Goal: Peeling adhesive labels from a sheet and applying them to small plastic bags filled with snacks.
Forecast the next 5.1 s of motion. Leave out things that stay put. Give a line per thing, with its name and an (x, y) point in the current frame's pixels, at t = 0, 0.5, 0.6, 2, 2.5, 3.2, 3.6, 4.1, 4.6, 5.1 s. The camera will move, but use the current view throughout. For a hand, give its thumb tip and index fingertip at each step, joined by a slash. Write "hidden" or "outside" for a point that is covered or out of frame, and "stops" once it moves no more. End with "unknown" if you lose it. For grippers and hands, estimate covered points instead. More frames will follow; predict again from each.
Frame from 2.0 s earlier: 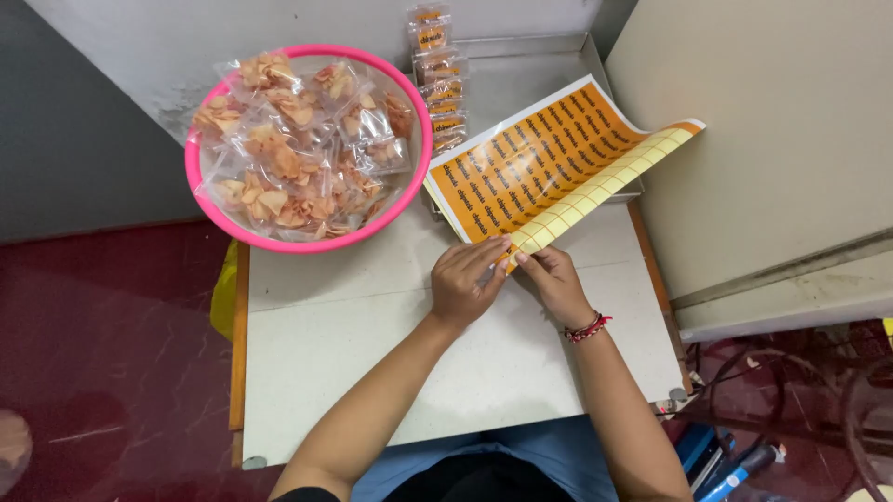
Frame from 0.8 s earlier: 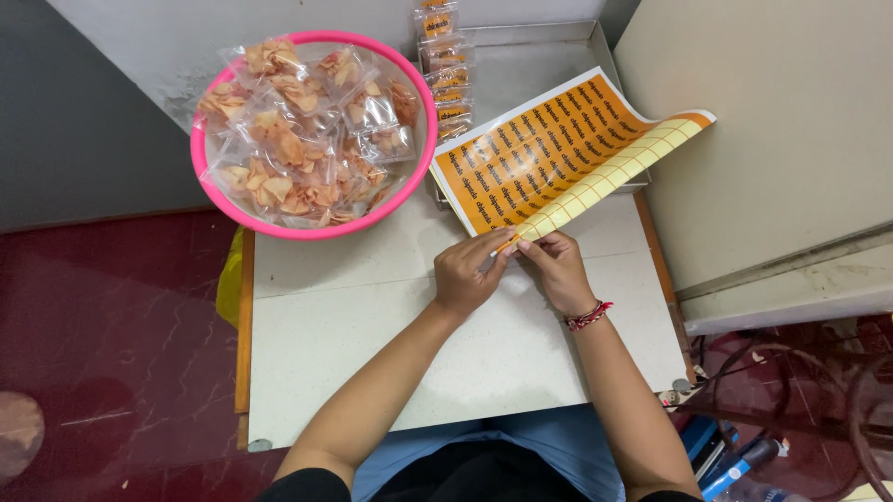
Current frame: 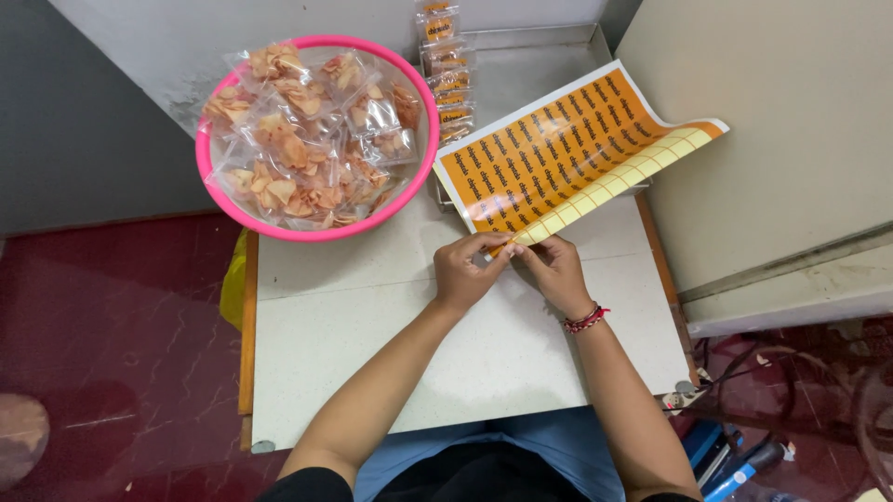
orange label sheet: (562, 162) (566, 164) (567, 166) (554, 197) (547, 199) (535, 205) (558, 195) (543, 199) (552, 189) (552, 189)
small orange label: (498, 250) (492, 248) (490, 247) (459, 252) (452, 244) (380, 178) (392, 128) (408, 64) (538, 133) (532, 164)
small clear snack bag: (375, 117) (375, 117) (375, 117) (375, 117) (375, 117) (375, 117) (376, 119) (386, 128) (481, 197) (477, 221)
left hand: (513, 246)/(509, 240) (509, 238)/(506, 237) (505, 236)/(501, 239) (440, 231)/(459, 257) (477, 246)/(465, 260) (490, 245)/(473, 247) (478, 241)/(463, 253) (483, 232)/(477, 230) (490, 247)/(442, 205) (486, 231)/(462, 194)
right hand: (514, 247)/(510, 240) (510, 250)/(508, 239) (509, 251)/(507, 239) (467, 259)/(455, 243) (478, 245)/(464, 247) (397, 174)/(398, 169) (334, 181)/(335, 124) (414, 133)/(420, 72) (515, 186)/(544, 139) (500, 211)/(526, 170)

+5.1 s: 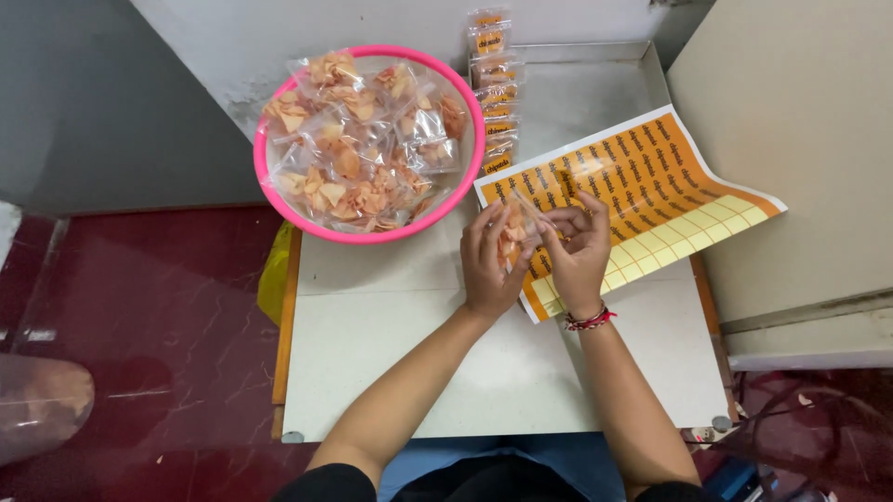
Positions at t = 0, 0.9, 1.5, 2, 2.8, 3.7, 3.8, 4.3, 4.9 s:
small orange label: (582, 183) (569, 181) (578, 174) (557, 185) (582, 172) (587, 170) (579, 187) (524, 226) (525, 226)
small clear snack bag: (518, 234) (523, 234) (522, 247) (525, 251) (564, 275) (541, 249) (538, 248) (523, 242) (524, 242)
left hand: (530, 247)/(508, 208) (514, 230)/(506, 219) (544, 258)/(530, 230) (511, 235)/(508, 243) (449, 234)/(477, 213) (533, 239)/(538, 237) (523, 231)/(532, 229) (505, 231)/(514, 238) (527, 233)/(518, 238)
right hand: (545, 226)/(575, 188) (551, 218)/(578, 192) (540, 222)/(572, 187) (523, 237)/(549, 199) (547, 239)/(584, 189) (554, 214)/(588, 181) (585, 203)/(587, 195) (539, 221)/(536, 231) (539, 220)/(536, 229)

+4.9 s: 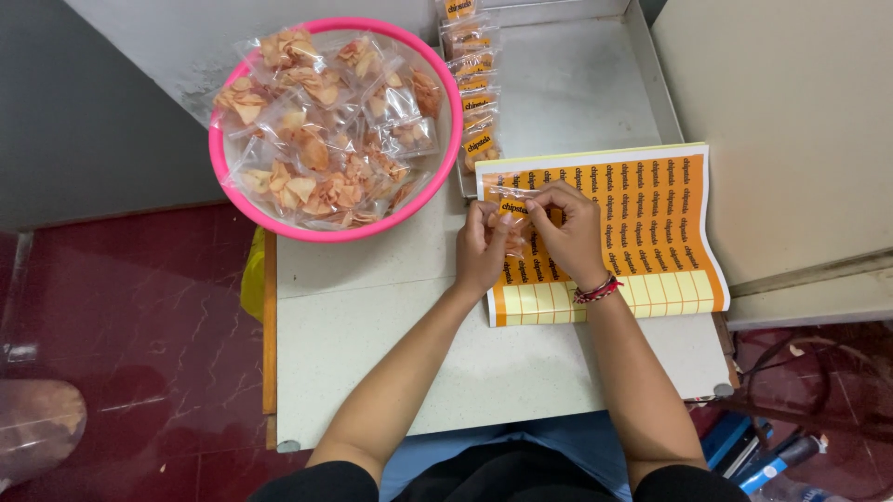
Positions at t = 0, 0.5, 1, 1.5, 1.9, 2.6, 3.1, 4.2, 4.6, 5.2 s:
left hand: (515, 214)/(506, 220) (501, 211)/(499, 221) (502, 210)/(502, 222) (492, 208)/(496, 220) (491, 210)/(496, 222) (490, 211)/(497, 223) (485, 209)/(496, 225) (532, 237)/(513, 230) (524, 229)/(502, 223) (495, 213)/(493, 224)
right hand: (527, 199)/(524, 209) (526, 199)/(524, 208) (525, 200)/(524, 209) (515, 210)/(522, 206) (517, 206)/(527, 210) (517, 204)/(542, 179) (513, 208)/(516, 210) (506, 216)/(511, 212) (516, 209)/(517, 206) (508, 218)/(518, 215)

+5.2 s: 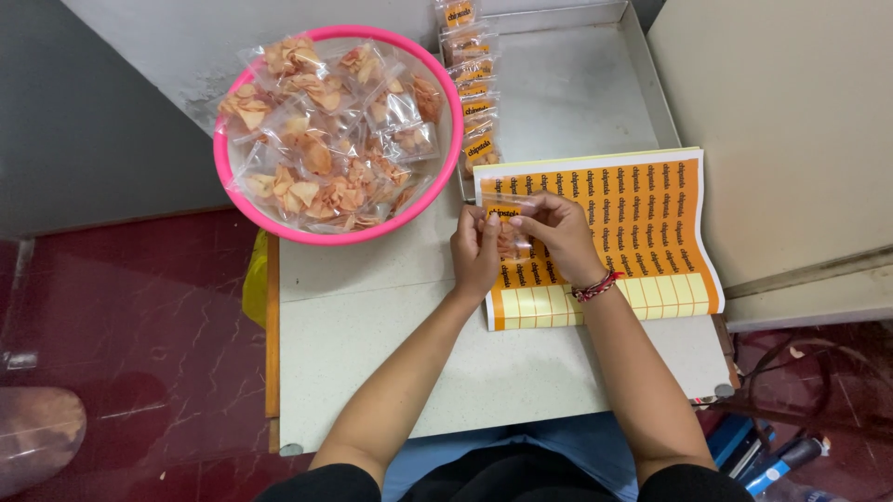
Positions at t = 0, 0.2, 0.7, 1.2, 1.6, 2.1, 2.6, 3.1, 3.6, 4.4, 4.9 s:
orange label sheet: (597, 240) (597, 240) (600, 240) (604, 264) stops
small orange label: (504, 212) (504, 213) (571, 160) (497, 147) (486, 163) (486, 162) (485, 158) stops
small clear snack bag: (508, 229) (508, 230) (556, 168) (492, 160) (488, 172) (485, 171) stops
row of labeled snack bags: (472, 81) (472, 81) (472, 81) (472, 81) (472, 81) (472, 81) (472, 81) (472, 81) (472, 81) (469, 63) (465, 60)
left hand: (493, 216)/(492, 227) (485, 214)/(494, 225) (504, 223)/(479, 200) (525, 236)/(512, 229) stops
right hand: (507, 220)/(516, 218) (511, 219)/(519, 218) (579, 168)/(584, 165) (507, 146)/(504, 137) (492, 186)/(507, 144) (486, 192)/(507, 148) (485, 189)/(506, 147) (482, 172)/(506, 136) (467, 174)/(505, 114) (532, 46)/(488, 63) (519, 29)/(477, 53)

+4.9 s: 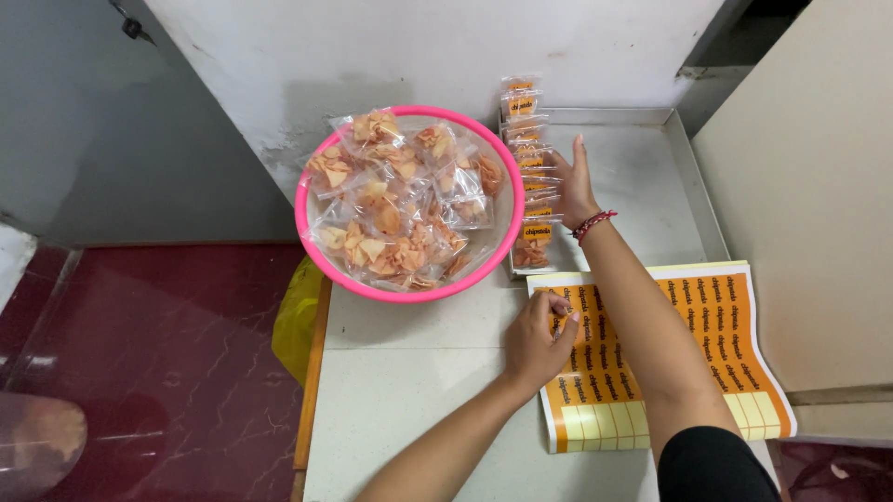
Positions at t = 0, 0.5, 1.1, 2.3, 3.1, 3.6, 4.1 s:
right hand: (585, 132)/(537, 144) (584, 115)/(544, 126) (560, 124)/(544, 106) (548, 114)/(537, 87) (543, 122)/(536, 120) (540, 118)/(538, 119) (550, 90)/(547, 85)

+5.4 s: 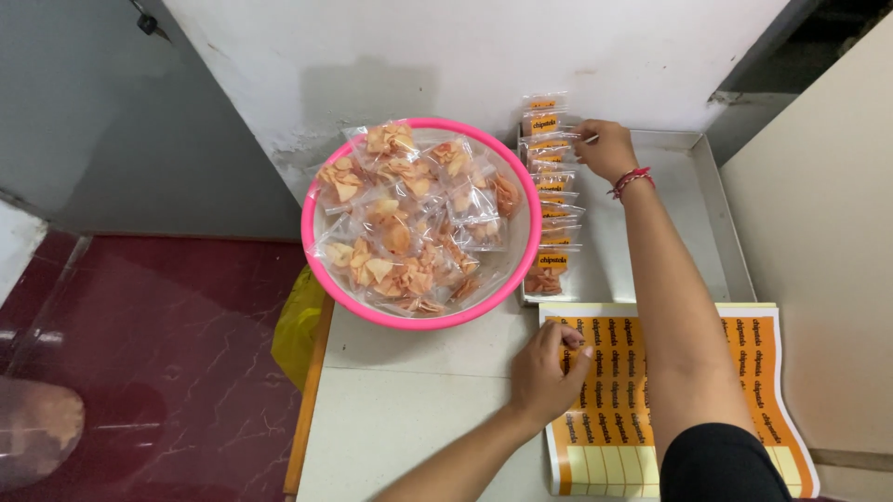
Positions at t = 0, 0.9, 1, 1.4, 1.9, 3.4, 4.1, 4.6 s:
right hand: (576, 142)/(570, 136) (569, 154)/(569, 162) (577, 167)/(566, 165) (573, 162)/(562, 164) (568, 289)/(579, 179) (543, 268)/(546, 198) (601, 171)/(564, 163) (614, 191)/(595, 158)

